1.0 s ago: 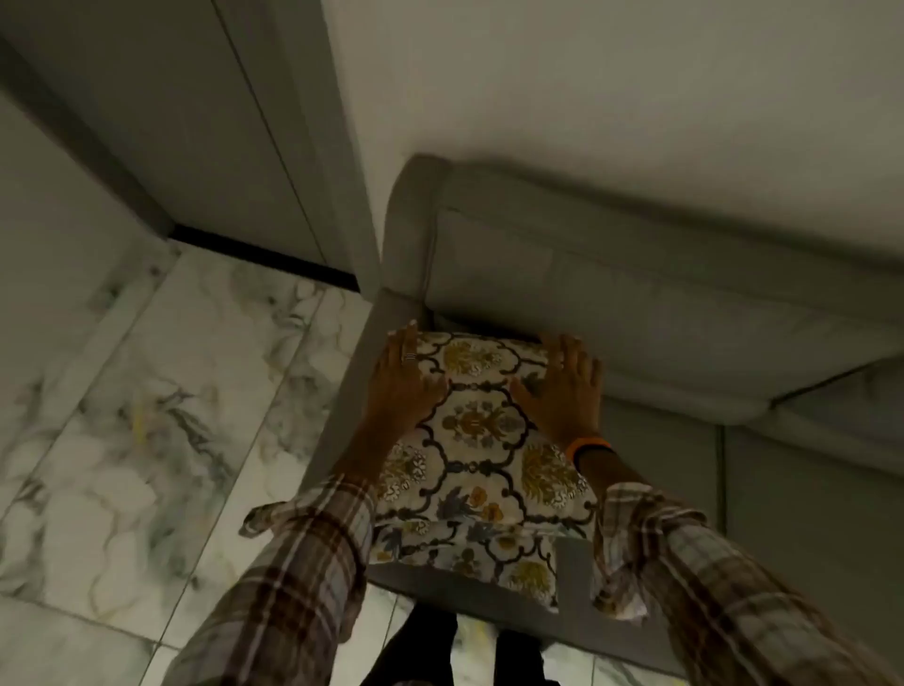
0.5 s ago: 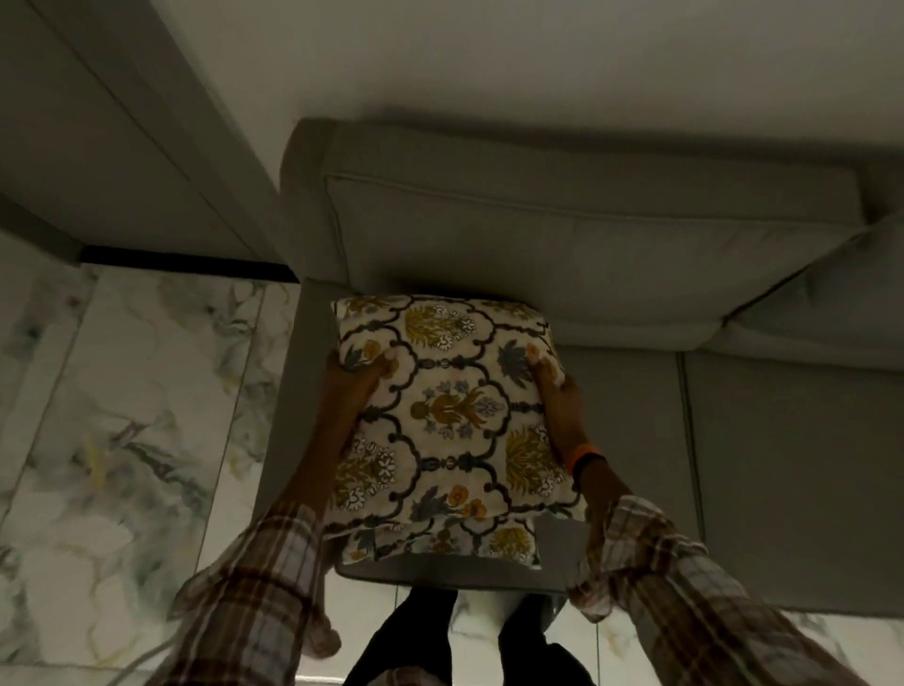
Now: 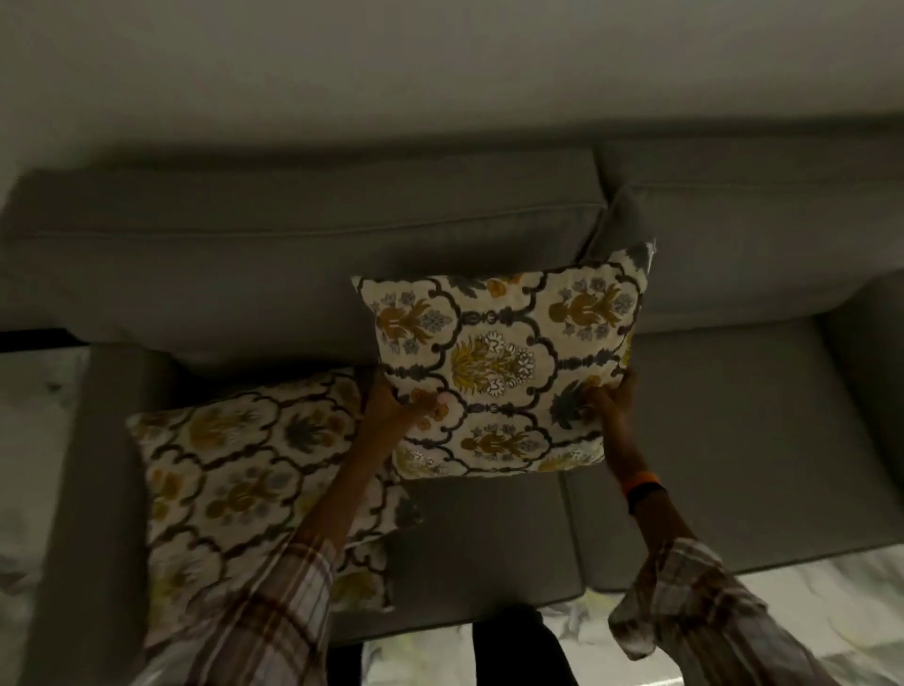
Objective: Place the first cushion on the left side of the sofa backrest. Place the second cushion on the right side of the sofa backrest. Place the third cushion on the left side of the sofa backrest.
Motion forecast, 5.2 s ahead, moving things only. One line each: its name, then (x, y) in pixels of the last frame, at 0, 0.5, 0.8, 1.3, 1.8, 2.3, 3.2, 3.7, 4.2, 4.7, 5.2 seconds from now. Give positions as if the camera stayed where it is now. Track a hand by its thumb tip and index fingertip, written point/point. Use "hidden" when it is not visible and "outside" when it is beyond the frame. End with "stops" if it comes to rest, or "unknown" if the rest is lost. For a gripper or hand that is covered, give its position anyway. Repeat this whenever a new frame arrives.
floral patterned cushion: (501, 368) (547, 343) (561, 343) (545, 346) stops
floral patterned cushion: (247, 488) (247, 488) (247, 488) (277, 478) (270, 482) (434, 467) (799, 322) (787, 327) (772, 347) stops
floral patterned cushion: (359, 580) (359, 580) (359, 580) (359, 580) (359, 580) (359, 580) (359, 580) (359, 580) (359, 580) (298, 519) (290, 429)
left hand: (440, 404)/(412, 372) (530, 376)/(482, 353) (522, 383)/(448, 364) (242, 450)/(181, 434) (199, 479)/(153, 473) (406, 534)/(350, 481) (813, 365)/(769, 333) (779, 367)/(736, 335) (593, 458)/(587, 419) (272, 496)/(225, 481) (215, 456)/(171, 437)
right hand: (589, 382)/(608, 364) (614, 351)/(644, 323) (589, 392)/(618, 389) (324, 431)/(365, 404) (303, 422)/(334, 414) (494, 505)/(520, 445) (885, 344)/outside (873, 358)/(881, 365) (599, 449)/(615, 426) (333, 480)/(380, 456) (299, 462)/(332, 415)

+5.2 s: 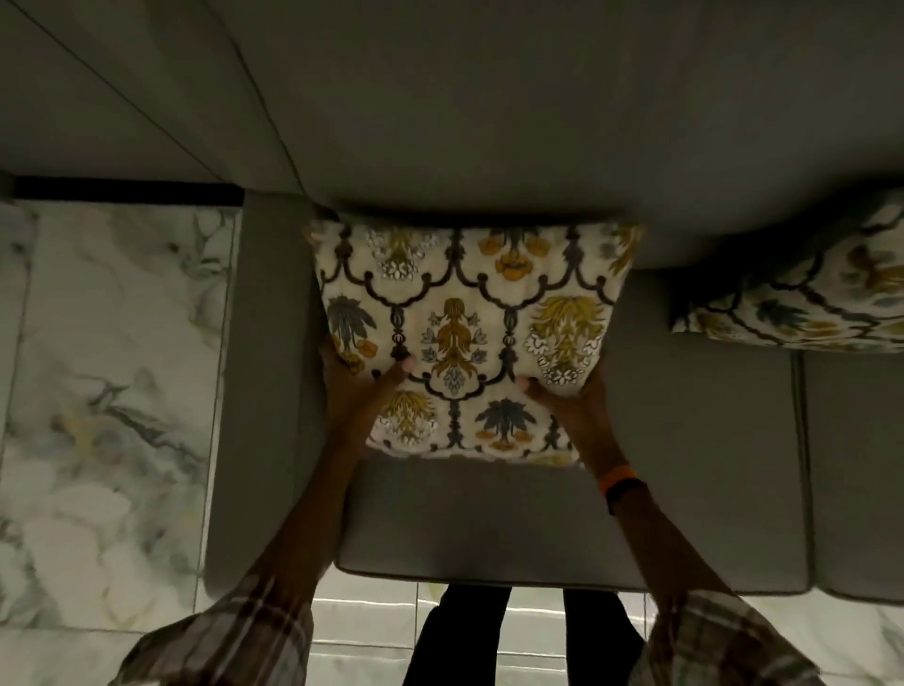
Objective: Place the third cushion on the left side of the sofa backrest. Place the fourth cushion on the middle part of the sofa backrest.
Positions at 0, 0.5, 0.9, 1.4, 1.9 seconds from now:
floral patterned cushion: (826, 283) (826, 283) (826, 283) (826, 283) (902, 260)
floral patterned cushion: (466, 337) (450, 265) (445, 275) stops
left hand: (415, 363)/(352, 328) (426, 312)/(359, 271) (496, 395)/(424, 360) (758, 399)/(691, 330) (868, 343)/(832, 286)
right hand: (519, 387)/(564, 332) (497, 303)/(556, 260) (521, 357)/(600, 327) (858, 367)/outside outside

